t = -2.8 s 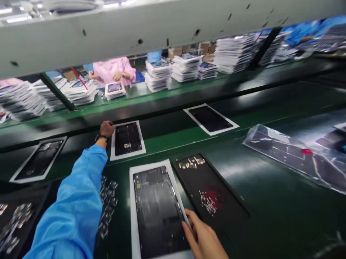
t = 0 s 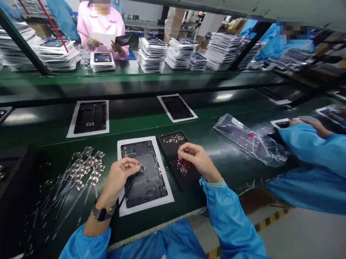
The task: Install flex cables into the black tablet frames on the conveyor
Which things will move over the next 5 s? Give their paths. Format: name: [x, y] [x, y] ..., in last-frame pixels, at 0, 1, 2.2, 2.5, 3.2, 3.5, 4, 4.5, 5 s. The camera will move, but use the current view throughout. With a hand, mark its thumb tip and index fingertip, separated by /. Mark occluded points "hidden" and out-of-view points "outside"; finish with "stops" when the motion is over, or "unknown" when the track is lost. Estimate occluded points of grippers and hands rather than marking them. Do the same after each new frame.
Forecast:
flex cable with small circuit board: [137, 173] [141, 167] [144, 167] [140, 165] [141, 158] [150, 169] [153, 171] stops
left hand: [142, 167]/[139, 163] [144, 167]/[141, 164] [147, 168]/[141, 166] [141, 165]/[138, 161] [138, 165]/[135, 162] [151, 176]/[146, 173] [155, 180]/[149, 177] stops
right hand: [177, 153]/[179, 155] [147, 171]/[149, 172] [146, 172]/[147, 173] [150, 171]/[147, 168] [156, 181]/[155, 186] [154, 178]/[155, 181] stops

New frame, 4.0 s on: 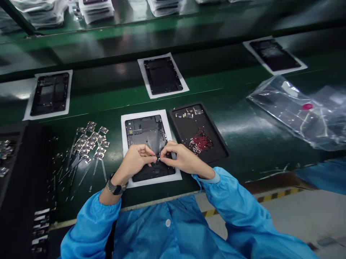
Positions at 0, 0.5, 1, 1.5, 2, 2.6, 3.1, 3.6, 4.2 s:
black tablet frame on white sheet: [149, 147] [149, 147] [149, 147] [149, 147] [151, 148] [152, 141] [126, 90] [119, 83] [72, 86]
black tablet frame on white sheet: [163, 76] [163, 76] [163, 76] [163, 76] [142, 77] [132, 71] [148, 137] [149, 160] [148, 165]
flex cable with small circuit board: [158, 153] [163, 149] [167, 148] [157, 162] [73, 93] stops
left hand: [161, 160]/[155, 156] [159, 159]/[154, 156] [159, 160]/[155, 158] [146, 154]/[145, 157] [132, 119]/[132, 119] [139, 108]/[138, 108] [116, 60]/[113, 58] [110, 68]/[109, 66] [87, 167]/[90, 156]
right hand: [162, 158]/[162, 160] [160, 158]/[161, 160] [160, 159]/[161, 161] [173, 124]/[169, 125] [158, 85]/[162, 85] [144, 68]/[145, 73] [175, 150]/[167, 149] [176, 171]/[170, 163] [209, 144]/[200, 144]

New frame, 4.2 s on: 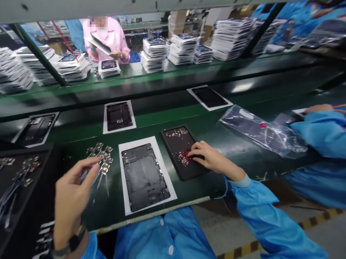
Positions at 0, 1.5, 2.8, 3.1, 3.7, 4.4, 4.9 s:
flex cable with small circuit board: [104, 168] [134, 159] [146, 160] stops
left hand: [101, 169]/[102, 164] [135, 158]/[134, 155] [146, 159]/[149, 161] [147, 159]/[150, 163] [145, 157]/[144, 155] stops
right hand: [193, 156]/[187, 157] [146, 160]/[149, 162] [150, 159]/[148, 162] [150, 159]/[149, 162] [149, 160]/[149, 163] stops

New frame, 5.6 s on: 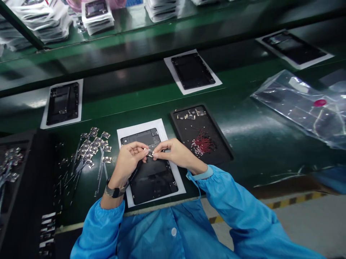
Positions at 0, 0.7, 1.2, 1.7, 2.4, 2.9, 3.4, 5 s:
black tablet frame on white sheet: [63, 103] [63, 103] [63, 103] [63, 103] [63, 103] [63, 103] [63, 103] [149, 173]
black tablet frame on white sheet: [149, 168] [149, 168] [149, 168] [149, 168] [149, 168] [149, 168] [149, 168] [145, 81]
flex cable with small circuit board: [149, 153] [135, 143] [152, 144] [164, 167] [163, 173] [162, 173] [163, 176] [115, 101]
left hand: [152, 150]/[149, 149] [121, 143]/[119, 136] [144, 154]/[139, 146] [160, 173]/[156, 168] [163, 177]/[158, 174] [162, 177]/[158, 175] [166, 179]/[160, 176] [131, 134]/[130, 134]
right hand: [152, 155]/[152, 156] [164, 181]/[166, 183] [165, 180]/[163, 184] [163, 179]/[161, 181] [165, 177]/[164, 182] [165, 177]/[164, 181] [164, 179]/[165, 182] [159, 84]/[165, 84]

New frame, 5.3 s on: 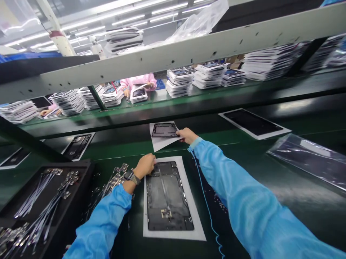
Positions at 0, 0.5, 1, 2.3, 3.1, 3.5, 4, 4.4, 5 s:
black tablet frame on white sheet: [169, 196] [148, 140] [148, 137] [132, 146] stops
black tablet frame on white sheet: [165, 131] [182, 176] [171, 202] stops
flex cable with small circuit board: hidden hidden hidden [113, 194] [157, 195] [167, 189] [168, 190] stops
left hand: [154, 161]/[156, 163] [149, 125]/[147, 123] [144, 125]/[143, 125] [120, 200]/[122, 197] [160, 193]/[156, 187] [168, 189]/[165, 185] [169, 189]/[166, 186] [171, 190]/[167, 187] [171, 193]/[167, 189]
right hand: [173, 130]/[174, 132] [203, 175]/[194, 180] [193, 216]/[191, 221] [218, 178]/[220, 175] [180, 189]/[181, 191] [170, 193]/[173, 196] [172, 193]/[174, 196] [172, 195]/[175, 198] [172, 196]/[174, 198]

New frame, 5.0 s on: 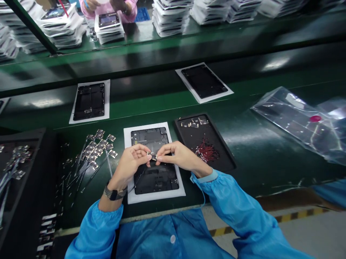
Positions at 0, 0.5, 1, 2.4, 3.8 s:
flex cable with small circuit board: [152, 156] [117, 155] [150, 156] [168, 167] [162, 164]
left hand: [155, 157]/[150, 153] [116, 146]/[114, 138] [152, 159]/[149, 156] [166, 175]/[163, 173] [156, 174]/[155, 178]
right hand: [155, 160]/[157, 160] [168, 165]/[169, 165] [165, 174]/[165, 177] [166, 177]/[165, 180] [184, 160]/[177, 157]

